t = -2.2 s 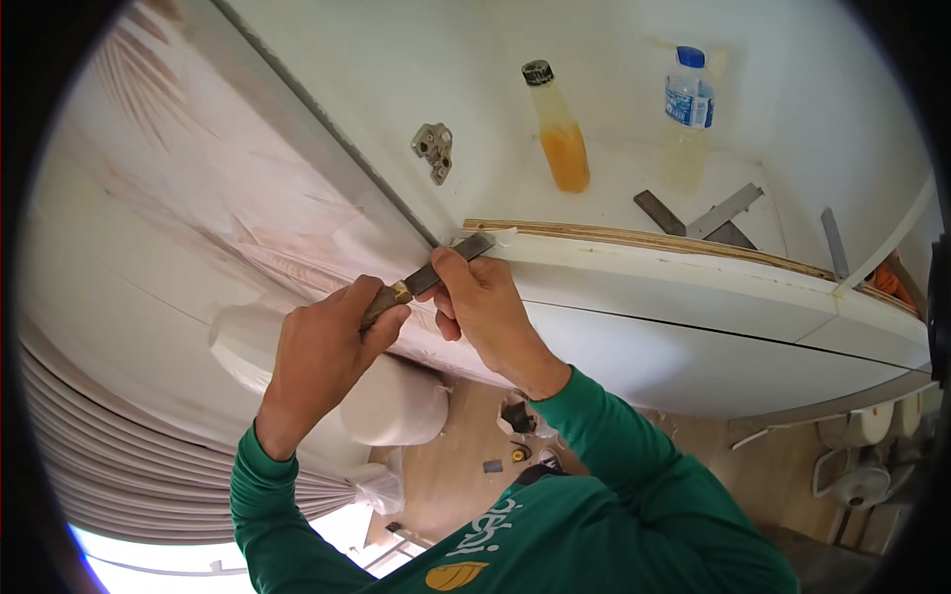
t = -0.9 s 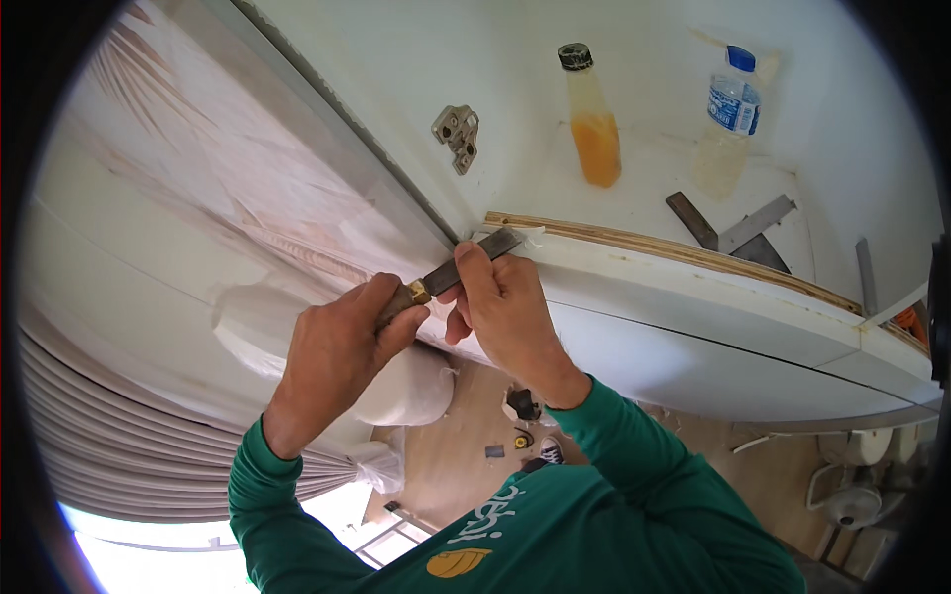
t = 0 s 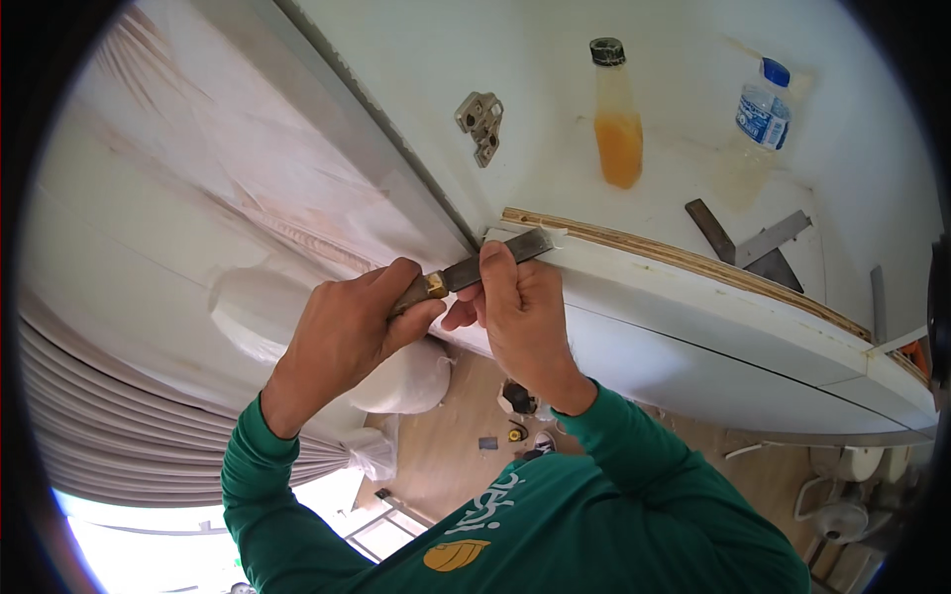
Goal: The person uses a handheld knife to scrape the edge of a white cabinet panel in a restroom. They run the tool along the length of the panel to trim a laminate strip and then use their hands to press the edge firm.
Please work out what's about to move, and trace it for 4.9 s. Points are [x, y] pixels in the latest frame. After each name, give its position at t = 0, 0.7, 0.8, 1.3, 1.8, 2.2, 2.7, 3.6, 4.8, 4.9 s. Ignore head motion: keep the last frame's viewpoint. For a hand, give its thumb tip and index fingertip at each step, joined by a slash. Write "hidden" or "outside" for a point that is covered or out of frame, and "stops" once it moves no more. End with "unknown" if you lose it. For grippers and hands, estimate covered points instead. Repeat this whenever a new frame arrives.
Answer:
wood-handled chisel knife: [453, 278] [455, 273] [457, 273] [458, 273] [478, 287] [465, 274] [489, 294] [674, 452] [743, 463] [748, 463]
left hand: [434, 313]/[409, 286] [434, 310]/[401, 297] [435, 306]/[401, 294] [440, 303]/[404, 291] [470, 323]/[425, 319] [449, 306]/[412, 295] [471, 334]/[444, 305] [680, 332]/[642, 251] [507, 201]/[505, 190] [504, 204]/[508, 192]
right hand: [486, 240]/[459, 298] [486, 232]/[468, 298] [489, 232]/[468, 295] [493, 233]/[467, 292] [505, 233]/[487, 295] [499, 237]/[480, 298] [523, 255]/[508, 317] [712, 428]/[668, 430] [756, 440]/[727, 454] [761, 441]/[734, 451]

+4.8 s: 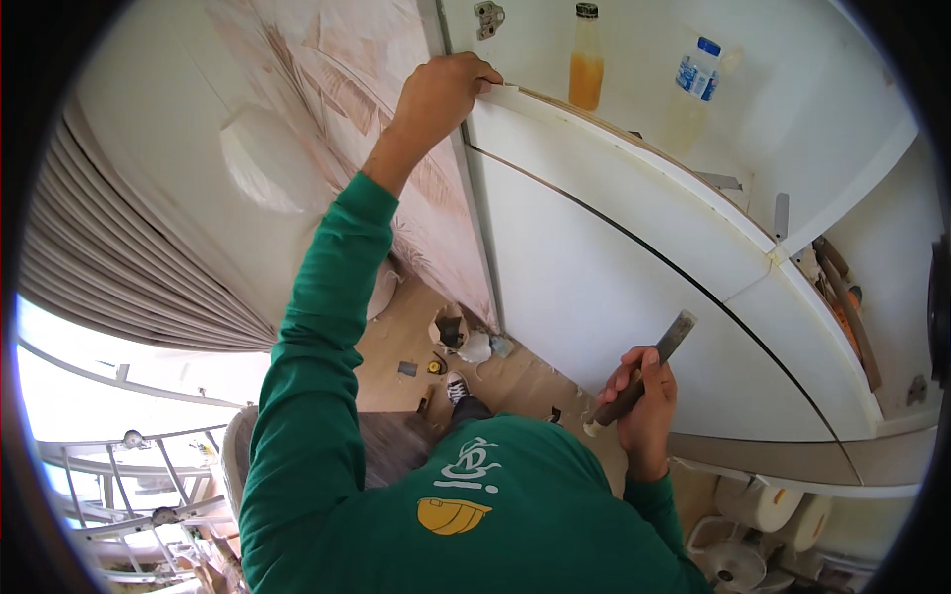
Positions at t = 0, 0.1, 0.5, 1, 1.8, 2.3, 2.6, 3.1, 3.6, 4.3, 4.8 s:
wood-handled chisel knife: [642, 371] [648, 374] [677, 262] [560, 98] [559, 99] [551, 93] stops
left hand: [490, 83]/[492, 78] [487, 84]/[493, 79] [480, 107]/[472, 83] [573, 113]/[487, 122] [559, 95]/[490, 119] [551, 92]/[487, 119] stops
right hand: [658, 348]/[627, 358] [663, 351]/[634, 358] [678, 259]/[677, 253] [585, 115]/[552, 79] stops

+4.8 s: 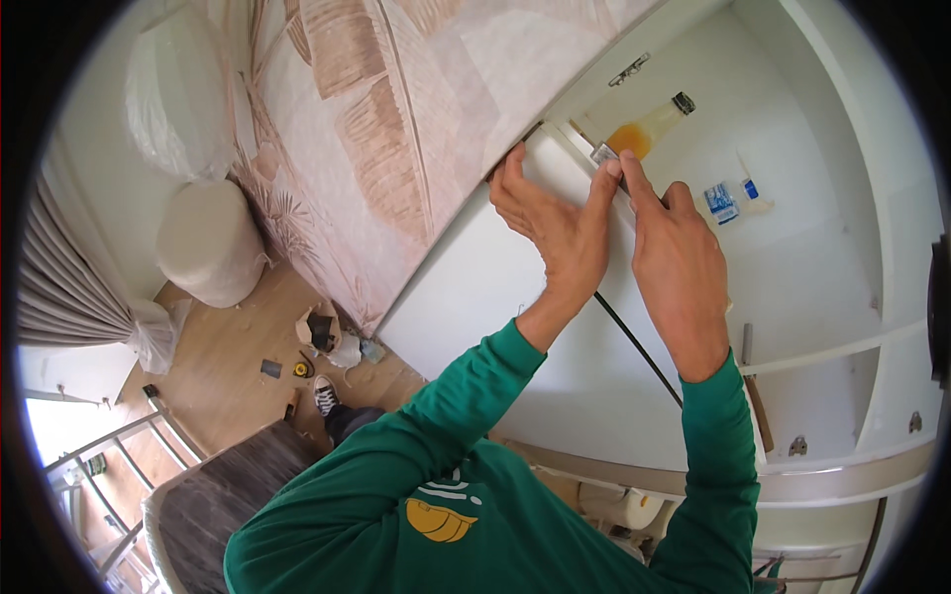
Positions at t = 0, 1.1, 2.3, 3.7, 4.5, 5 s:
wood-handled chisel knife: [620, 174] [665, 198] [492, 156] [504, 130] [507, 124] [505, 138]
left hand: [614, 166]/[517, 152] [616, 202]/[556, 147] [462, 173]/[438, 159] [489, 134]/[471, 114] [496, 125]/[466, 106] [485, 150]/[472, 119]
right hand: [648, 222]/[632, 160] [679, 205]/[670, 188] [545, 145]/[503, 147] [537, 120]/[491, 143] [547, 115]/[483, 137] [541, 128]/[495, 139]

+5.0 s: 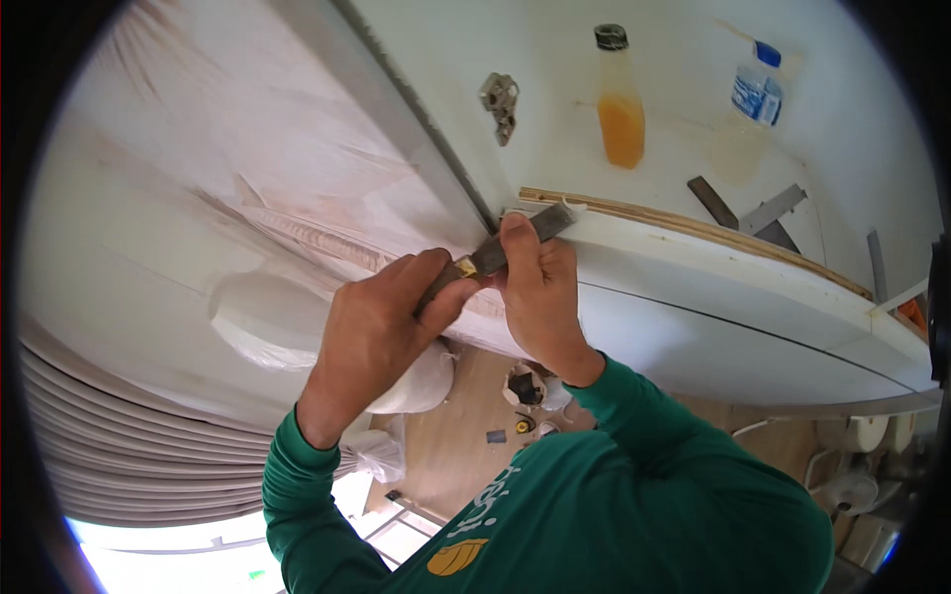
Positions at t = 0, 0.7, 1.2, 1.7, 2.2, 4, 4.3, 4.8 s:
wood-handled chisel knife: [483, 260] [484, 259] [487, 260] [483, 256] [503, 271] [651, 160] [644, 160] [658, 129]
left hand: [468, 293]/[444, 272] [475, 293]/[446, 287] [477, 293]/[446, 292] [472, 286]/[441, 292] [485, 303]/[460, 290] [814, 274]/[765, 234] [813, 264]/[764, 232] [804, 268]/[767, 229]
right hand: [507, 217]/[482, 258] [502, 214]/[484, 265] [502, 209]/[490, 266] [502, 210]/[486, 268] [517, 220]/[503, 277] [655, 170]/[608, 159] [649, 162]/[606, 159] [665, 140]/[618, 136]

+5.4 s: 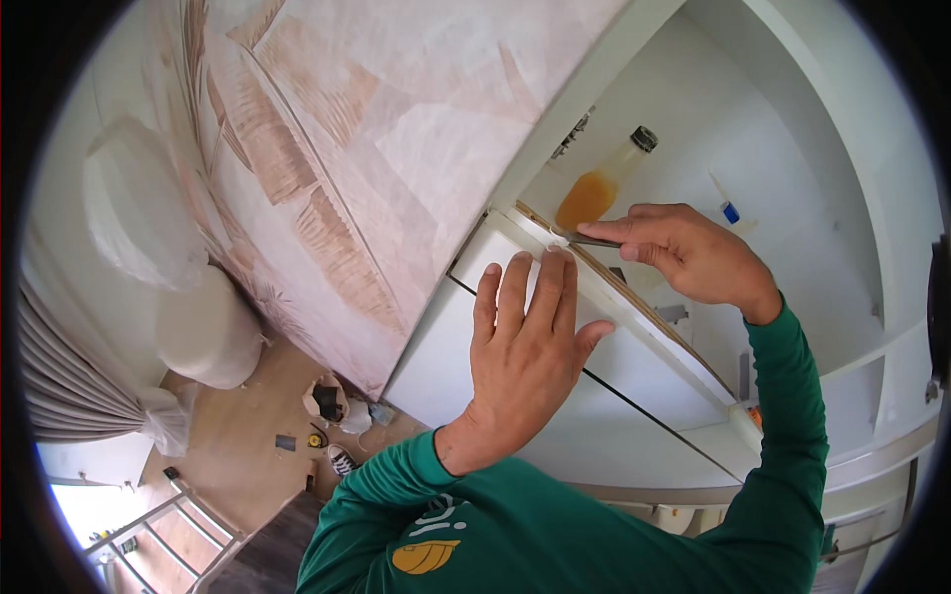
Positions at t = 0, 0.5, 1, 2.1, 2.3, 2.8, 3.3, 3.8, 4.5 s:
left hand: [599, 321]/[563, 263] [589, 324]/[568, 266] [578, 325]/[569, 267] [561, 315]/[569, 267] [558, 318]/[567, 268] [551, 316]/[569, 265] [549, 319]/[572, 269] [540, 320]/[569, 268] [541, 325]/[572, 267]
right hand: [635, 252]/[585, 227] [638, 250]/[583, 227] [644, 260]/[584, 229] [651, 245]/[590, 228] [651, 245]/[589, 229] [654, 227]/[590, 226] [655, 244]/[589, 228] [642, 248]/[581, 226] [661, 234]/[596, 222]

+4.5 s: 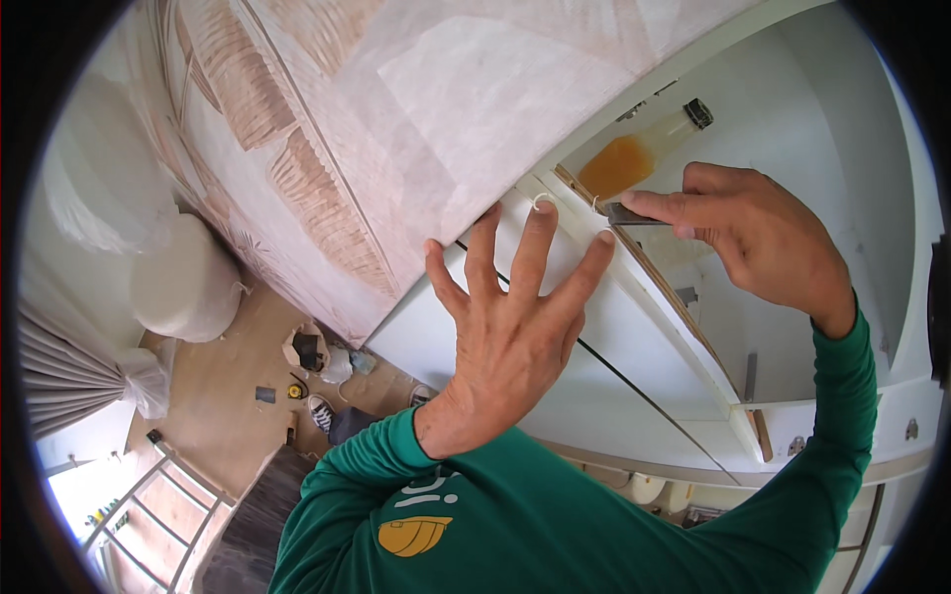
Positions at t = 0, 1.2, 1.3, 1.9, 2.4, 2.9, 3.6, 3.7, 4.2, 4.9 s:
wood-handled chisel knife: [661, 220] [735, 259] [755, 268] [736, 311] [719, 302] [715, 288] [658, 237] [656, 215] [622, 229] [599, 266]
left hand: [554, 302]/[603, 245] [564, 232]/[616, 208] [570, 203]/[605, 195] [576, 200]/[572, 196] [537, 223]/[567, 225] [558, 193]/[589, 190] [554, 204]/[575, 179] [556, 225]/[577, 192] [574, 289]/[585, 228] [559, 289]/[571, 247]
right hand: [706, 224]/[637, 198] [706, 259]/[715, 237] [727, 265]/[738, 248] [725, 288]/[739, 272] [701, 291]/[716, 280] [700, 277]/[706, 279] [638, 252]/[638, 228] [629, 231]/[630, 216] [618, 237]/[621, 224] [605, 264]/[609, 242]

